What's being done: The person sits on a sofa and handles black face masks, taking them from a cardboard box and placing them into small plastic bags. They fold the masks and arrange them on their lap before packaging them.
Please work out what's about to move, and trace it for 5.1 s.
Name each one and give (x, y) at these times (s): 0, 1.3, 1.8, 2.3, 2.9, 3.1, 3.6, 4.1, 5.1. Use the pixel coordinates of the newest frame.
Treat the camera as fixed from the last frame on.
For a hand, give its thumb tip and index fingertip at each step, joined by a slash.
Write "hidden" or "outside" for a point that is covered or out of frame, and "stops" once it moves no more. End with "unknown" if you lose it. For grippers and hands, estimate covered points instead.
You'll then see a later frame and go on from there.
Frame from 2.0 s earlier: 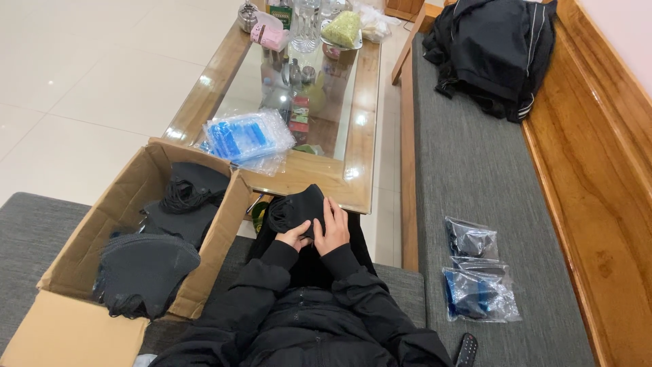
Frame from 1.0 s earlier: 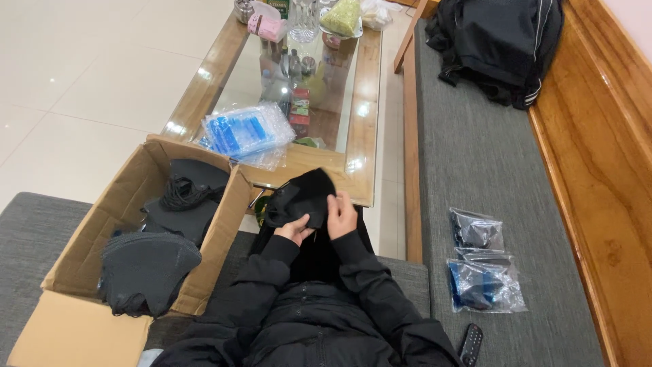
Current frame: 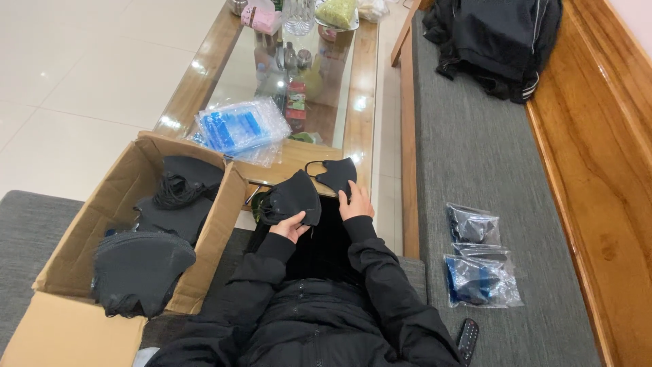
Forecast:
black face mask: hidden hidden (306, 193) (304, 196) (335, 173) (335, 177) stops
right hand: (341, 190)/(349, 181) (310, 211)/(320, 184) (307, 213)/(309, 209) (320, 199)/(323, 194) (347, 182)/(350, 178) (347, 186)/(355, 179) (349, 186)/(354, 177) (317, 205)/(325, 191) (310, 218)/(316, 194)

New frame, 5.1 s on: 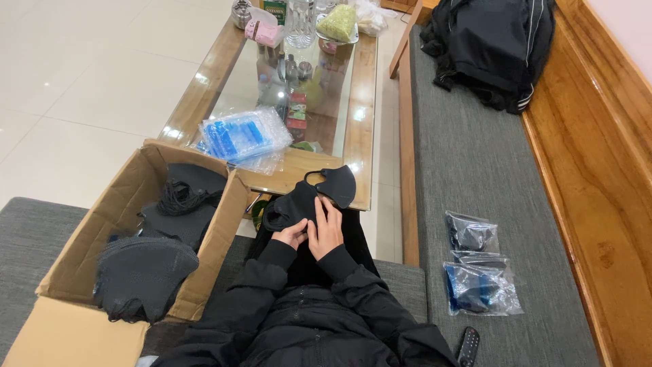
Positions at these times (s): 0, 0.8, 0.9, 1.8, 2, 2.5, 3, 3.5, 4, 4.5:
black face mask: hidden (306, 197) (306, 196) (305, 197) (302, 198) (333, 182) (333, 182) (334, 185) stops
right hand: (310, 221)/(316, 197) (309, 220)/(309, 214) (309, 219)/(309, 214) (315, 215)/(315, 209) (318, 210)/(319, 204) (345, 191)/(346, 192) (346, 192)/(356, 185) (344, 193)/(350, 185) (310, 217)/(321, 195) (311, 219)/(317, 195)

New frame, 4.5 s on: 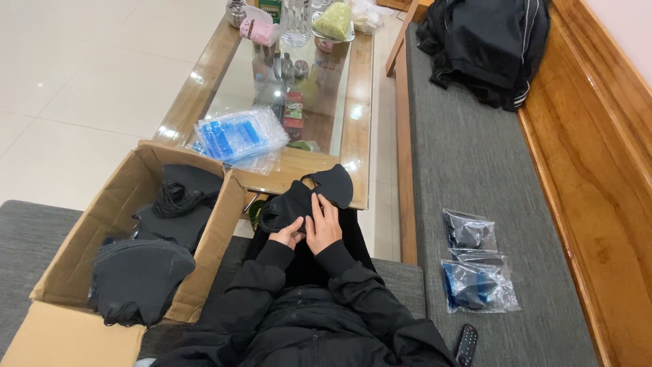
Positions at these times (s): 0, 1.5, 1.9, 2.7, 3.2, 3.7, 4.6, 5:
black face mask: hidden hidden hidden hidden (297, 192) (296, 197) (329, 180) (329, 181)
right hand: (308, 217)/(314, 192) (340, 189)/(347, 185) (340, 191)/(351, 179) (305, 212)/(313, 189) (302, 212)/(303, 207) (311, 198)/(311, 193) (340, 189)/(349, 180) (341, 188)/(349, 181)

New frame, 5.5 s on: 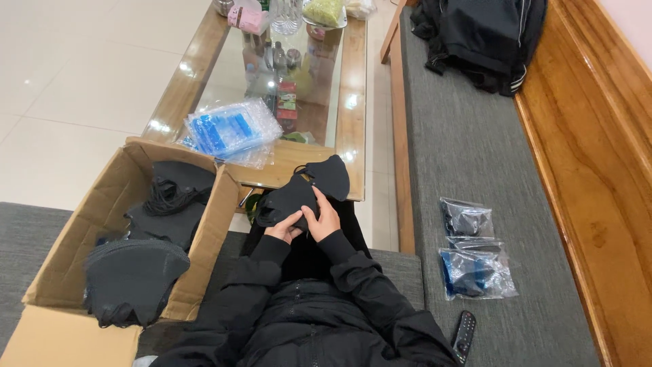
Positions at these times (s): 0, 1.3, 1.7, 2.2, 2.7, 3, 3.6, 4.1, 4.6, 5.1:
black face mask: hidden (297, 192) (296, 192) (324, 172) (326, 174) (326, 174) (330, 176) stops
right hand: (303, 207)/(313, 185) (301, 211)/(304, 207) (309, 201)/(309, 197) (333, 180)/(335, 181) (338, 182)/(349, 172) (340, 178)/(345, 171) (313, 195)/(312, 186) (315, 194)/(316, 179) (313, 195)/(314, 181) (307, 198)/(312, 196)

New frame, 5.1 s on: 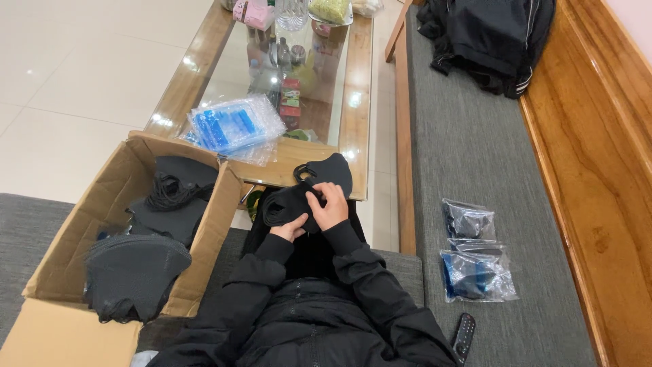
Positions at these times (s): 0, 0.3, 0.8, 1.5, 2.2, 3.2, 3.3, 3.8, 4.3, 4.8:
stack of black face masks: (290, 207) (282, 205) (282, 201) (279, 197) (284, 198) (292, 201) (293, 201) (291, 199) (289, 200) (292, 205)
black face mask: hidden (299, 190) (296, 190) (329, 170) stops
left hand: (311, 212)/(299, 209) (303, 204)/(295, 208) (305, 202)/(296, 203) (294, 203)/(293, 208) (301, 204)/(298, 208) (309, 210)/(300, 207) (310, 210)/(301, 207) (309, 208)/(299, 206) (310, 209)/(299, 203) (313, 213)/(301, 206)
right hand: (307, 194)/(313, 191) (304, 204)/(306, 200) (310, 196)/(309, 192) (339, 178)/(342, 177) (341, 180)/(347, 173) (311, 210)/(321, 188) (312, 210)/(321, 188) (311, 210)/(323, 186) (312, 191)/(323, 167) (307, 187)/(308, 183)

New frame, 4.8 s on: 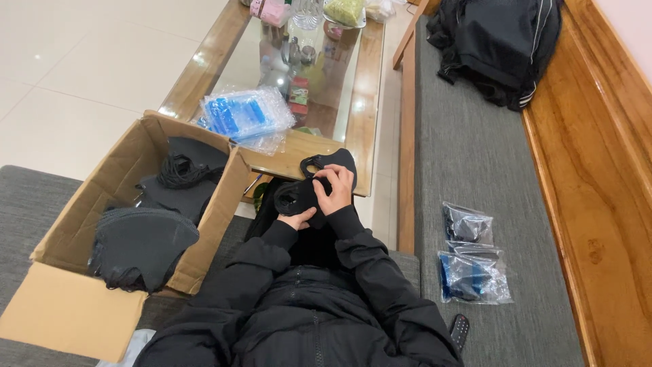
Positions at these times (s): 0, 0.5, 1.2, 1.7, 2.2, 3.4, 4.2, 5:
stack of black face masks: (298, 198) (288, 191) (287, 187) (288, 186) (290, 187) (295, 187) (297, 188) (296, 196)
black face mask: hidden (305, 182) (335, 160) (335, 164) stops
left hand: (318, 207)/(306, 200) (310, 196)/(301, 198) (306, 192)/(306, 202) (304, 191)/(304, 200) (306, 192)/(305, 201) (311, 200)/(305, 200) (313, 195)/(302, 194) (314, 204)/(297, 195)
right hand: (314, 180)/(316, 176) (313, 200)/(314, 196) (341, 177)/(342, 176) (345, 179)/(353, 175) (344, 179)/(353, 171) (316, 197)/(325, 180) (319, 194)/(329, 176) (316, 177)/(319, 178)

